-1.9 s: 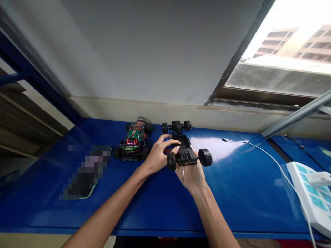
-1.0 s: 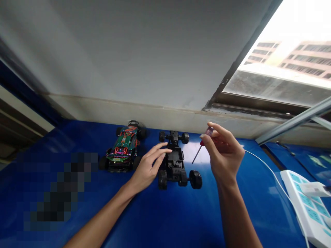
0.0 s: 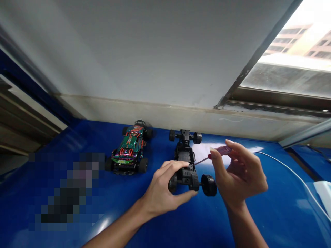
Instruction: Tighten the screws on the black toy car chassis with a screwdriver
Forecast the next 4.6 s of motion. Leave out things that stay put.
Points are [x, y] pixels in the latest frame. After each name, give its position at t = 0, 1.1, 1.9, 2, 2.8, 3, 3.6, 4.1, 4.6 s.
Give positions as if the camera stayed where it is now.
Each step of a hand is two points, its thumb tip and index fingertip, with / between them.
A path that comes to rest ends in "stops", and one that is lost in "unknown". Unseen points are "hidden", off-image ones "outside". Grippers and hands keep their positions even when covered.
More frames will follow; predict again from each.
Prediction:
purple-handled screwdriver: [213, 155] [212, 163] [217, 164] [210, 163] [210, 165] [210, 163] [211, 162] [208, 162] [206, 157]
left hand: [193, 192]/[190, 166] [194, 195]/[193, 174] [192, 193]/[191, 175] [192, 193]/[192, 175] [192, 192]/[192, 175] [192, 193]/[192, 175] [192, 192]/[192, 175] [193, 194]/[191, 175] [194, 194]/[190, 172]
right hand: [209, 151]/[228, 144] [207, 156]/[227, 152] [214, 156]/[236, 153] [206, 158]/[219, 153] [209, 157]/[227, 156] [205, 156]/[216, 150] [207, 155]/[220, 150] [204, 155]/[215, 147] [204, 158]/[215, 140]

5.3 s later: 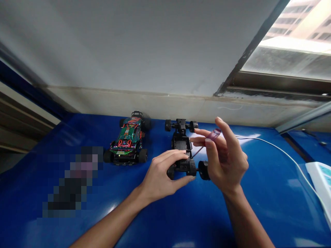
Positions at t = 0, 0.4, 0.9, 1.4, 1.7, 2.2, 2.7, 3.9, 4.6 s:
purple-handled screwdriver: [207, 142] [214, 152] [211, 147] [204, 145] [204, 143] [205, 143] [218, 148] [208, 143] [208, 142]
right hand: [205, 145]/[216, 122] [203, 140]/[218, 140] [202, 142]/[222, 126] [194, 144]/[215, 129] [200, 146]/[212, 124] [196, 145]/[212, 122] [205, 140]/[216, 132] [199, 143]/[219, 128] [199, 144]/[217, 129]

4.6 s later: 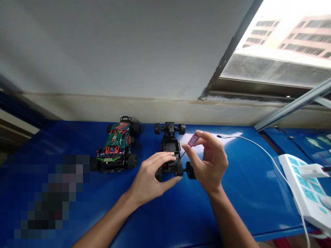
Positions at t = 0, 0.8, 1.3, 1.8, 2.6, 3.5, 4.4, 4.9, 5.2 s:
right hand: [184, 146]/[196, 132] [187, 149]/[194, 129] [185, 148]/[195, 131] [184, 150]/[194, 133] [186, 150]/[193, 128] [188, 148]/[195, 127] [187, 148]/[198, 124] [187, 147]/[198, 125] [184, 148]/[194, 127]

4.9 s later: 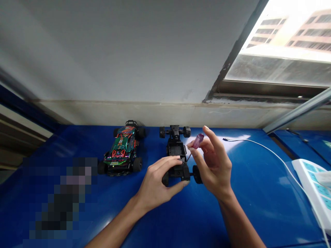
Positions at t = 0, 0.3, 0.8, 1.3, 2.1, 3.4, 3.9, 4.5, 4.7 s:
purple-handled screwdriver: [195, 146] [194, 147] [203, 142] [199, 145] [199, 145] [188, 152] [188, 148] [190, 149] [191, 152]
left hand: [185, 180]/[184, 165] [186, 182]/[184, 165] [185, 179]/[179, 156] [171, 163]/[176, 162] [160, 164]/[165, 167] [188, 183]/[184, 162] [178, 176]/[182, 161] stops
right hand: [192, 152]/[203, 130] [189, 152]/[199, 131] [202, 145]/[215, 124] [198, 148]/[212, 132] [197, 148]/[212, 134] [185, 158]/[194, 141] [187, 154]/[194, 135] [187, 155]/[192, 136] [186, 153]/[192, 139]

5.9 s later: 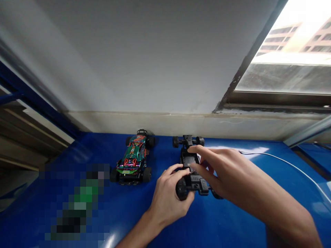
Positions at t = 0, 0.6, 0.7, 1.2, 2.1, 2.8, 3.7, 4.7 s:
right hand: [197, 163]/[190, 157] [196, 160]/[187, 151] [192, 159]/[193, 160] [197, 158]/[186, 146] [201, 163]/[181, 143] [196, 159]/[186, 149] [200, 161]/[186, 149] [200, 164]/[185, 153]

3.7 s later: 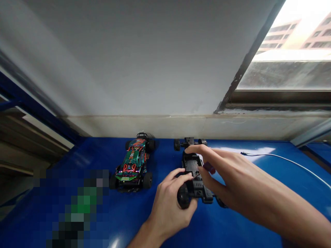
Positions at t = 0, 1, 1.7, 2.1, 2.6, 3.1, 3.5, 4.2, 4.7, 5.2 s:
right hand: [202, 167]/[187, 154] [203, 170]/[186, 158] [196, 166]/[191, 160] [198, 168]/[194, 164] [196, 167]/[193, 165] [192, 168]/[200, 172] [199, 169]/[187, 154] [199, 164]/[188, 156] [202, 165]/[187, 152] [202, 165]/[188, 153]

